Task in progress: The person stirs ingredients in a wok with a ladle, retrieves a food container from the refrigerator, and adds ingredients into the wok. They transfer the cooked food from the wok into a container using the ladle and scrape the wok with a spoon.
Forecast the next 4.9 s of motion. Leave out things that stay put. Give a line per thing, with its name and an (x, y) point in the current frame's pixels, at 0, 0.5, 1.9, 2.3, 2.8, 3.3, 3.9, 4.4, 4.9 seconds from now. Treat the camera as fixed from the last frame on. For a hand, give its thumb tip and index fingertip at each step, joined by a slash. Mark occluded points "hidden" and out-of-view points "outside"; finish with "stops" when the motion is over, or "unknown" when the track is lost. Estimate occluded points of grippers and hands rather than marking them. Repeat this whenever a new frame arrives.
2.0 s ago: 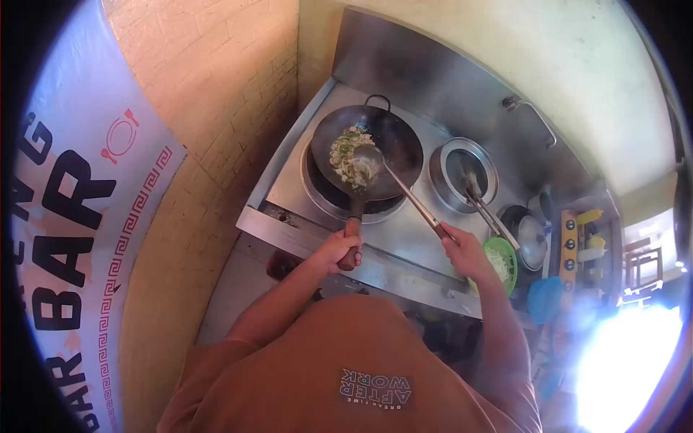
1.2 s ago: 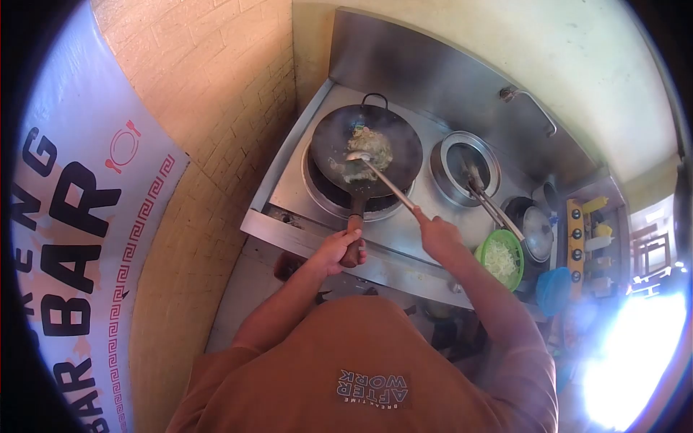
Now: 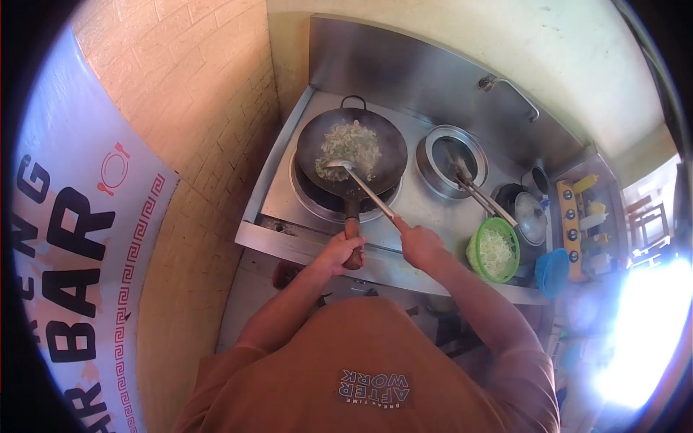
long metal ladle: (371, 195) (362, 199) (402, 168) (402, 165) (413, 159) (396, 155) (380, 185) (386, 185) (356, 178)
right hand: (405, 235)/(399, 212) (402, 241)/(399, 224) (441, 196)/(430, 179) (448, 193)/(431, 178) (464, 190)/(451, 174) (425, 192)/(422, 176) (419, 219)/(416, 204) (418, 224)/(414, 210) (391, 222)/(386, 204)

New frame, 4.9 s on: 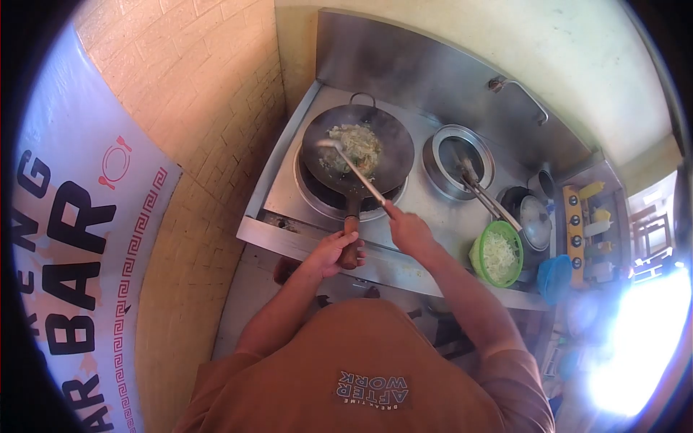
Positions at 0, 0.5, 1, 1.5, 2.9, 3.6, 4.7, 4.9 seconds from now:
black wok with wooden handle: (357, 149) (361, 155) (376, 156) stops
long metal ladle: (361, 176) (416, 184) (390, 150) (402, 151) (421, 196) (412, 224) (412, 224) hidden
left hand: (355, 234)/(356, 236) (375, 235)/(370, 235) (333, 267)/(343, 266) (314, 315)/(309, 324) (340, 283)/(337, 279) (363, 294)/(367, 288) outside outside
right hand: (394, 223)/(390, 204) (467, 227)/(455, 206) (412, 200)/(411, 176) (425, 195)/(422, 177) (456, 236)/(448, 212) (400, 359)/(398, 356) outside outside

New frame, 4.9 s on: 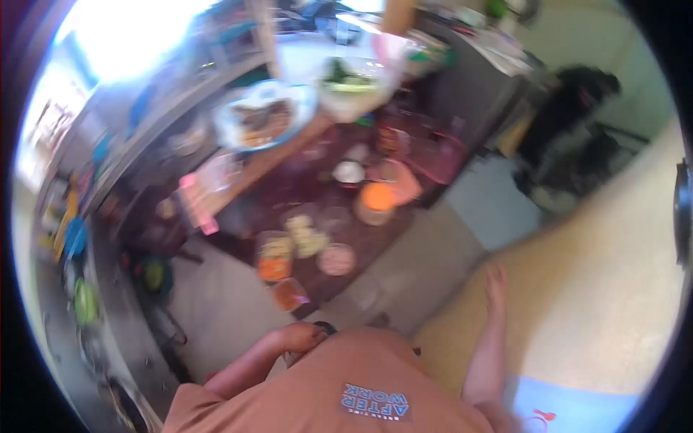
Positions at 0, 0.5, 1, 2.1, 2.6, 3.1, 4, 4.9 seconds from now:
refrigerator door: (500, 117) (526, 110) (543, 115) (518, 151) (518, 151) (518, 151) (518, 151) (532, 134)
green plastic container of chopped meat: hidden hidden hidden (455, 142) (450, 145) (462, 170) (488, 194) (488, 143)
green square container lid: hidden hidden hidden (455, 141) (450, 144) (462, 169) (488, 193) (486, 142)
green colander of bean sprouts: hidden hidden (506, 108) (448, 127) (446, 124) (446, 126) (453, 134) (507, 103)
left hand: (326, 342)/(326, 339) (446, 239)/(434, 242) (504, 158)/(497, 160) (443, 138)/(439, 138) (441, 133)/(439, 131) (441, 137)/(439, 137) (445, 148)/(443, 150) (477, 149)/(464, 147)
right hand: (488, 271)/(497, 264) (514, 117)/(527, 114) (550, 149)/(551, 148) (465, 155)/(463, 161) (454, 154)/(458, 154) (470, 182)/(468, 180) (500, 204)/(495, 205) (589, 120)/(595, 120)

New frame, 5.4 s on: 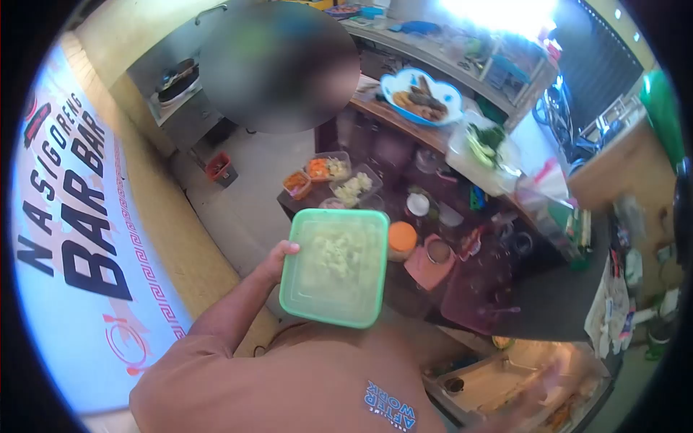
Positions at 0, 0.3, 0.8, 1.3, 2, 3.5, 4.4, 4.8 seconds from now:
refrigerator door: (520, 398) (431, 324) hidden hidden hidden hidden hidden hidden
green plastic container of chopped meat: (335, 268) (247, 189) (182, 142) (185, 98) (243, 35) (215, 36) (170, 74) (169, 70)
green square container lid: (335, 266) (234, 181) (171, 123) (176, 42) (346, 60) hidden hidden hidden
handful of chopped meat: hidden hidden hidden hidden hidden (216, 29) (188, 55) (189, 61)
left hand: (296, 248)/(319, 244) (222, 162)/(251, 160) (194, 114)/(200, 126) (192, 69)/(200, 73) (235, 31)/(240, 36) (209, 36)/(206, 44) (165, 72)/(167, 82) (164, 64)/(163, 79)
right hand: (549, 352)/(552, 340) (275, 171)/(299, 160) (187, 111)/(198, 97) (190, 40)/(195, 36) (356, 60)/(359, 61) (218, 29)/(215, 29) (185, 54)/(186, 55) (189, 61)/(188, 61)

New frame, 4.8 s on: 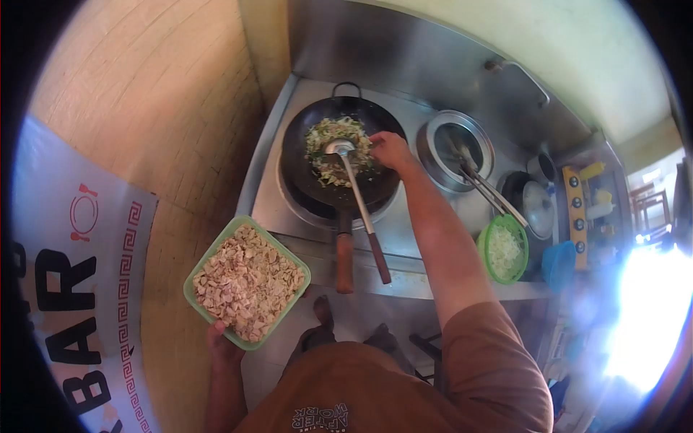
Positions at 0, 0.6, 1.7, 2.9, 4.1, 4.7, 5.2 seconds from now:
long metal ladle: (360, 201) hidden hidden (152, 141) (173, 151) (119, 134) (112, 123)
green plastic container of chopped meat: (247, 283) (437, 342) (409, 432) stops
handful of shredded cabbage: hidden hidden hidden hidden (475, 210) (524, 237) hidden
left hand: (222, 324)/(227, 284) (373, 391)/(383, 326) (427, 337)/(423, 327) (179, 265)/(184, 262) (161, 185)/(163, 189) (83, 200)/(85, 195) (61, 205)/(66, 199)
right hand: (371, 151)/(371, 139) (507, 352)/(495, 318) (485, 423)/(478, 423) (116, 213)/(139, 189) (457, 230)/(467, 206) (509, 227)/(505, 238) outside

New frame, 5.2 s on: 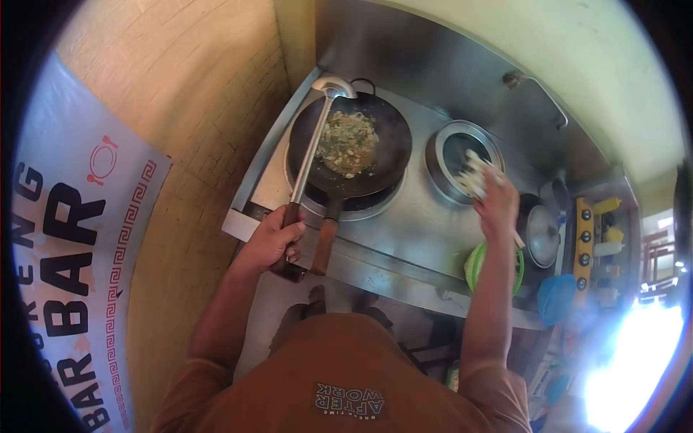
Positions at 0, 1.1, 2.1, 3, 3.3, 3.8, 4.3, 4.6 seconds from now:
long metal ladle: (310, 155) (370, 202) (369, 203) (386, 152) (382, 185) (353, 169) (376, 201) (383, 172)
handful of shredded cabbage: (474, 175) (312, 163) hidden hidden hidden hidden hidden hidden
left hand: (303, 227)/(302, 220) (342, 264)/(329, 227) (333, 253)/(335, 246) (348, 248)/(344, 247) (339, 245)/(336, 246) (336, 243)/(334, 244) (351, 247)/(347, 248) (348, 248)/(343, 246)
right hand: (488, 169)/(481, 169) (389, 252)/(385, 249) (393, 243)/(395, 236) (403, 195)/(405, 177) (415, 229)/(409, 214) (369, 205)/(371, 188) (414, 247)/(411, 225) (413, 213)/(409, 193)

